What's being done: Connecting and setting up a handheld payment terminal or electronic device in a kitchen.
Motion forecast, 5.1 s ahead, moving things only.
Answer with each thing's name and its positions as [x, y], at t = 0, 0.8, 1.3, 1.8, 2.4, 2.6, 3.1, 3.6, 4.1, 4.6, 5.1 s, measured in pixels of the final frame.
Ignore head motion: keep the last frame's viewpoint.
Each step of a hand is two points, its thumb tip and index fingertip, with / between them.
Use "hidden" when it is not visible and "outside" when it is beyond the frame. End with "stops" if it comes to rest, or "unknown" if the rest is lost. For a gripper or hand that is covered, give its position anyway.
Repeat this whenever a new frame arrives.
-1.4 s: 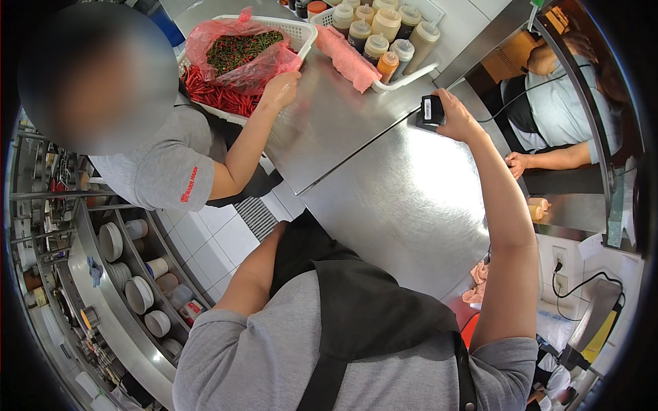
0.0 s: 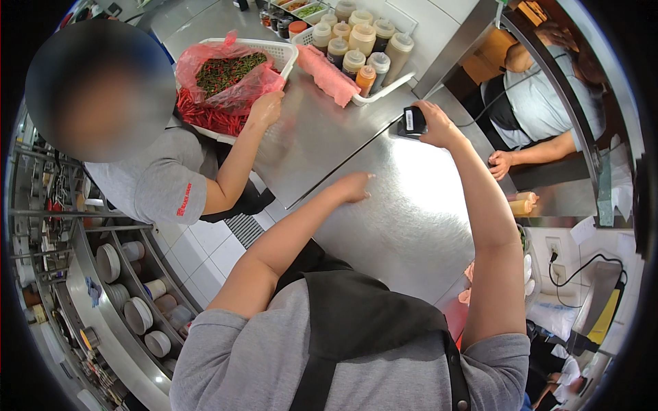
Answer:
small black electronic device with white label: [413, 121] [404, 120] [409, 120] [410, 122] [412, 130] [406, 132] [414, 126] [410, 117] [431, 156] stops
left hand: [365, 194]/[371, 174] [385, 153]/[383, 113] [367, 197]/[368, 186] [365, 203]/[368, 198] [367, 205]/[368, 201] [367, 205]/[369, 201] [367, 210]/[368, 205] [368, 211]/[370, 203] [365, 258]/[363, 253] [119, 229]/[129, 237] [270, 264]/[266, 254]
right hand: [421, 133]/[413, 106] [415, 133]/[407, 108] [418, 133]/[408, 107] [416, 137]/[412, 112] [421, 142]/[412, 117] [417, 144]/[406, 119] [430, 139]/[422, 115] [430, 135]/[418, 103] [386, 231]/[404, 215] [381, 280]/[390, 265] [375, 275]/[385, 262]

